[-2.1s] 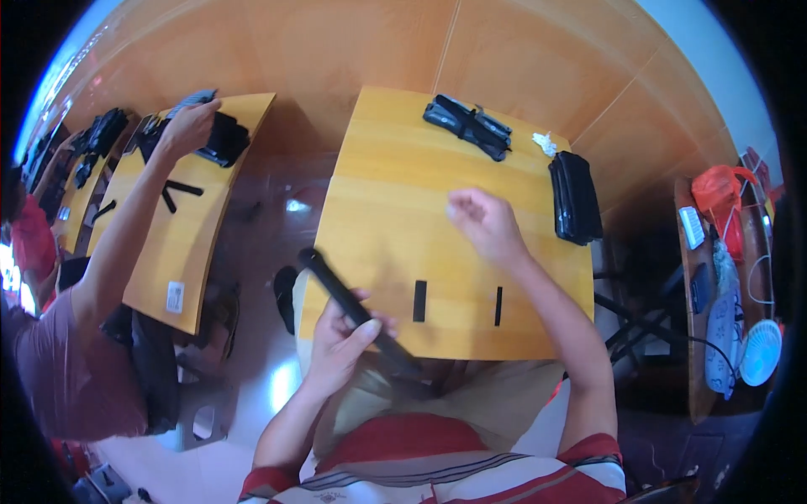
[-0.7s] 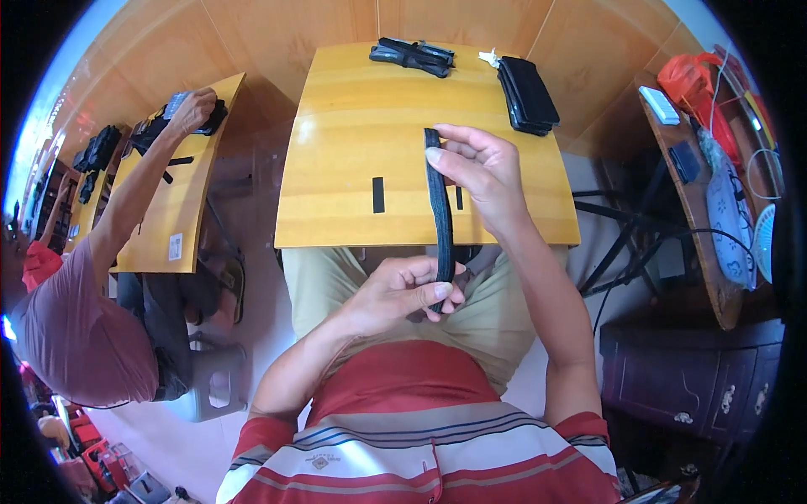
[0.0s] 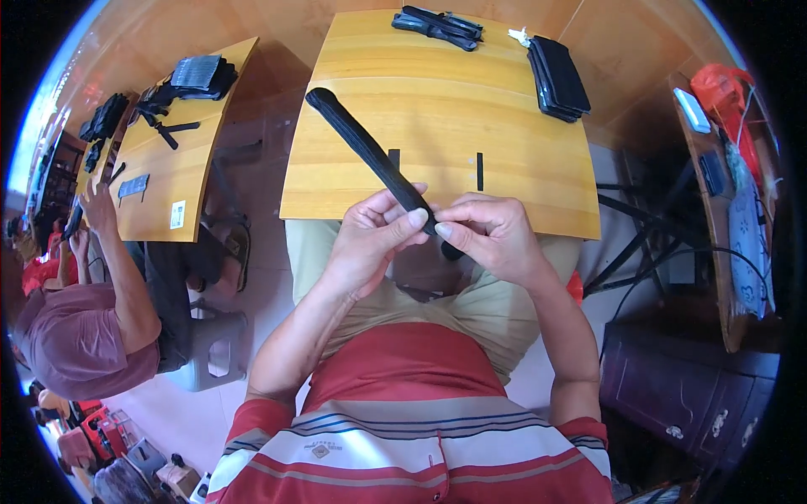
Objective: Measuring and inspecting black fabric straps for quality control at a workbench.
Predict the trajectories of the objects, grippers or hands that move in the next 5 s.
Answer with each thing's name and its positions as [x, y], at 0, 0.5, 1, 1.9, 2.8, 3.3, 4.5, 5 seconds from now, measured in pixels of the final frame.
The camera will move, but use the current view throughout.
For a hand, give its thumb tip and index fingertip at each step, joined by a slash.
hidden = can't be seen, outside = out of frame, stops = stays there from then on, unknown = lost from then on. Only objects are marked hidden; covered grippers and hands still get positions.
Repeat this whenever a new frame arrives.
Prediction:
stack of black fabric straps: [375, 156] [371, 162] [362, 169] [354, 183] [371, 187] [376, 178] [368, 183] [374, 175]
left hand: [417, 214]/[422, 187] [422, 233]/[424, 193] [418, 237]/[420, 196] [425, 237]/[418, 204] [428, 248]/[419, 218] [430, 250]/[425, 221] [420, 250]/[420, 226] [417, 252]/[424, 223]
right hand: [444, 228]/[437, 218] [443, 231]/[436, 221] [440, 235]/[435, 225] [438, 234]/[434, 222] [448, 249]/[444, 242] [445, 246]/[446, 242] [436, 252]/[437, 246] [441, 252]/[438, 242]

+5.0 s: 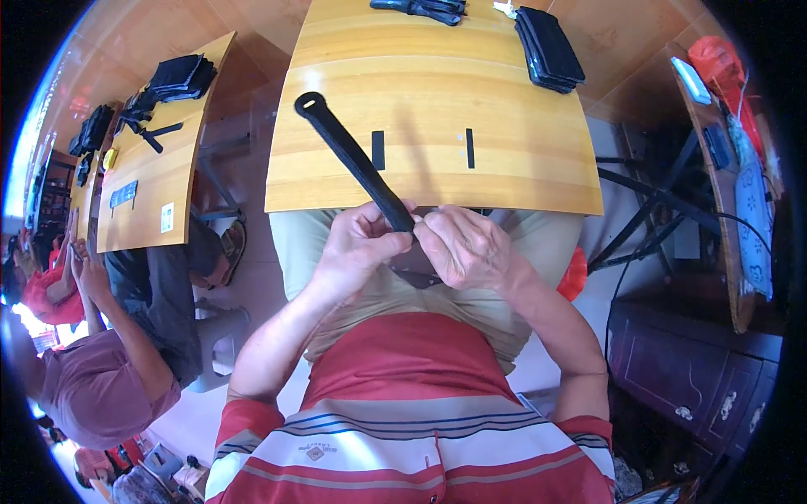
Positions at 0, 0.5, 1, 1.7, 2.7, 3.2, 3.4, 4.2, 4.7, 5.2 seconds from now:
stack of black fabric straps: [356, 160] [356, 164] [352, 171] [353, 159] [395, 164] [413, 185] [400, 225] [286, 228] [284, 223] [276, 220]
single black fabric strap: hidden hidden hidden hidden hidden [407, 239] [557, 65] [334, 70] [331, 78] [307, 70]
left hand: [406, 238]/[413, 208] [405, 238]/[412, 208] [404, 243]/[407, 210] [397, 252]/[413, 216] [384, 258]/[403, 241] [403, 270]/[410, 260] [372, 302]/[378, 298] [303, 289]/[306, 284] [298, 275]/[302, 272] [272, 259]/[298, 252]
right hand: [433, 237]/[428, 227] [421, 239]/[420, 224] [418, 241]/[415, 229] [416, 245]/[419, 239] [433, 228]/[427, 222] [437, 214]/[432, 215] [620, 48]/[610, 57] [337, 101]/[343, 99] [329, 103]/[339, 82] [311, 91]/[318, 72]

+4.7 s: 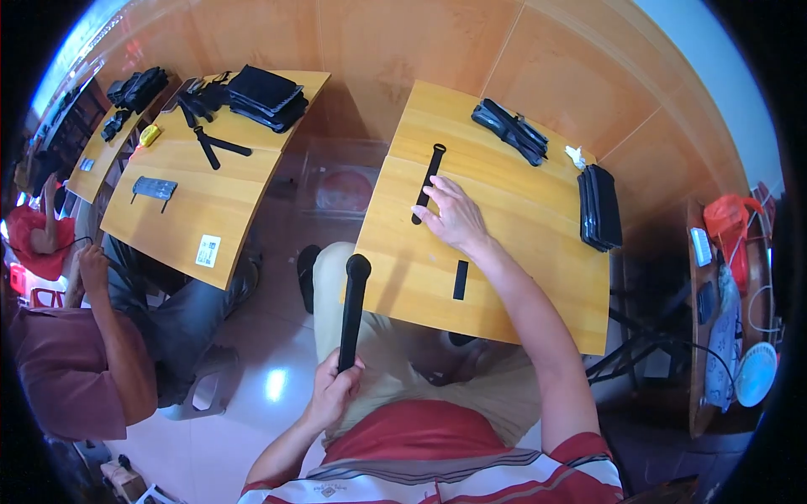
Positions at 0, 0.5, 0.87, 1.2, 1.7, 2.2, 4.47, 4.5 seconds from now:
stack of black fabric straps: [352, 315] [347, 311] [350, 299] [348, 268] [409, 282] [419, 308] [421, 315] [422, 315]
single black fabric strap: [429, 184] [405, 162] stops
left hand: [357, 369]/[360, 366] [339, 351]/[361, 347] [357, 350]/[373, 335] [397, 315]/[400, 296] [451, 349]/[451, 311] [457, 370]/[460, 332] [465, 369]/[464, 346] [465, 370]/[464, 346]
right hand: [419, 208]/[430, 188] [402, 186]/[410, 166] [408, 192]/[416, 173] [423, 332]/[422, 310] [462, 356]/[464, 339] [469, 374]/[476, 357] [484, 371]/[479, 364] [483, 371]/[478, 364]

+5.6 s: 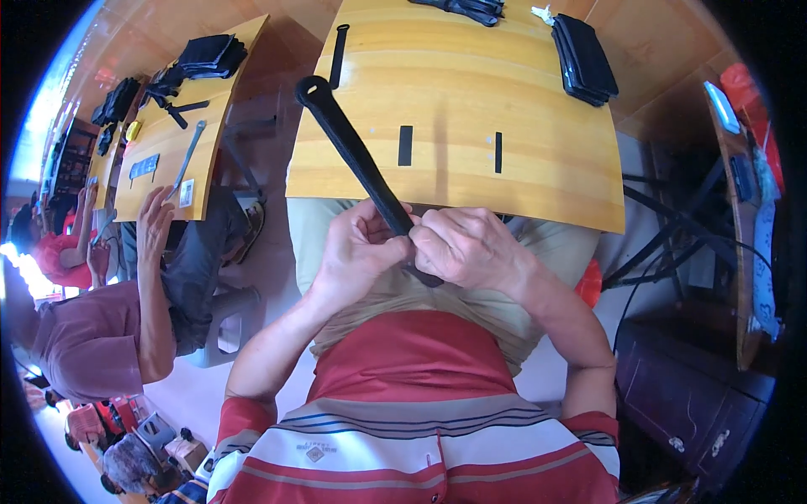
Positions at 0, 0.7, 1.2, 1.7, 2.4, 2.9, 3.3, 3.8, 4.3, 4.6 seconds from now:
stack of black fabric straps: [358, 160] [348, 175] [385, 177] [374, 171] [385, 176] [410, 197] [338, 253] [338, 237] [336, 227] [334, 223]
single black fabric strap: hidden hidden hidden hidden hidden [423, 235] outside [402, 64] [385, 62] [364, 54]
left hand: [408, 242]/[410, 213] [408, 246]/[407, 216] [402, 274]/[413, 252] [404, 259]/[417, 228] [413, 263]/[423, 233] [398, 292]/[407, 285] [335, 326]/[345, 317] [340, 310]/[349, 301] [340, 297]/[351, 282] [338, 292]/[350, 270]
right hand: [428, 237]/[428, 237] [420, 238]/[423, 229] [423, 267]/[424, 257] [418, 256]/[418, 239] [413, 258]/[418, 250] [470, 203]/[472, 202] [581, 12]/[584, 17] [429, 97]/[435, 93] [395, 82]/[397, 72] [373, 72]/[375, 63]

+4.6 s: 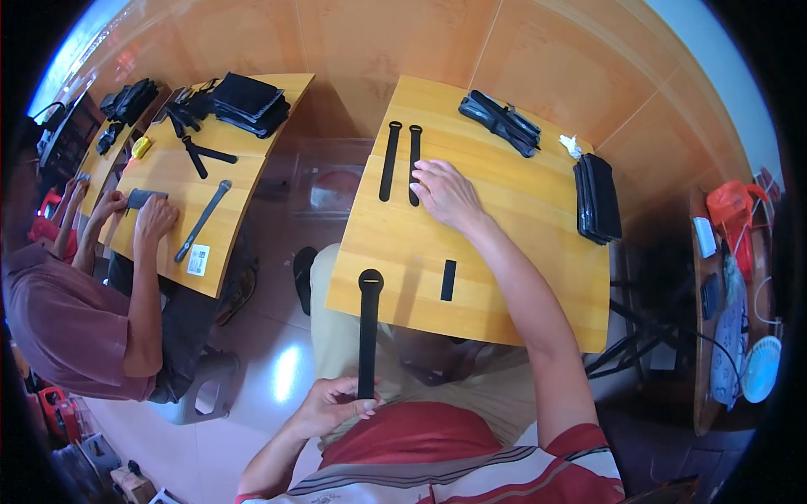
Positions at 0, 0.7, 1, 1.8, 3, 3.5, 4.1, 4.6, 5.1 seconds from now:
stack of black fabric straps: [368, 338] [394, 278] [439, 269] [432, 287] [451, 297] [446, 301] [438, 301] [432, 306] [430, 305]
left hand: [371, 403]/[379, 382] [398, 352]/[406, 328] [429, 347]/[444, 323] [446, 368]/[447, 343] [462, 380]/[462, 354] [463, 384]/[462, 358] [459, 380]/[460, 350] [465, 380]/[459, 350] [463, 376]/[452, 361]
right hand: [418, 187]/[420, 175] [408, 312]/[406, 289] [445, 316]/[447, 297] [464, 376]/[461, 368] [479, 385]/[477, 378] [478, 386]/[478, 381] [478, 380]/[477, 376] stops

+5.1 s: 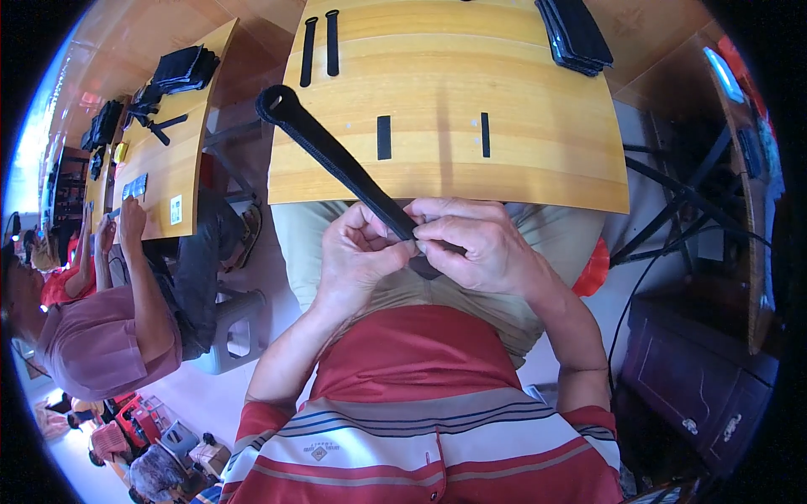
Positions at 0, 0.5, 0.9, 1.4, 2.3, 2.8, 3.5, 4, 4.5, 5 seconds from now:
stack of black fabric straps: [339, 164] [343, 161] [337, 163] [344, 161] [355, 161] [358, 164] [357, 167] [376, 162] stops
left hand: [412, 246]/[390, 228] [412, 245]/[396, 228] [414, 243]/[401, 216] [414, 246]/[389, 233] [407, 258]/[398, 245] [408, 260]/[399, 247] [412, 262]/[401, 252] stops
right hand: [429, 243]/[424, 235] [432, 241]/[423, 229] [429, 240]/[420, 228] [430, 238]/[419, 217] [427, 243]/[419, 234] [429, 254]/[426, 243] [432, 247]/[434, 239] [430, 249]/[431, 238] [428, 255]/[435, 246] [430, 254]/[438, 238]

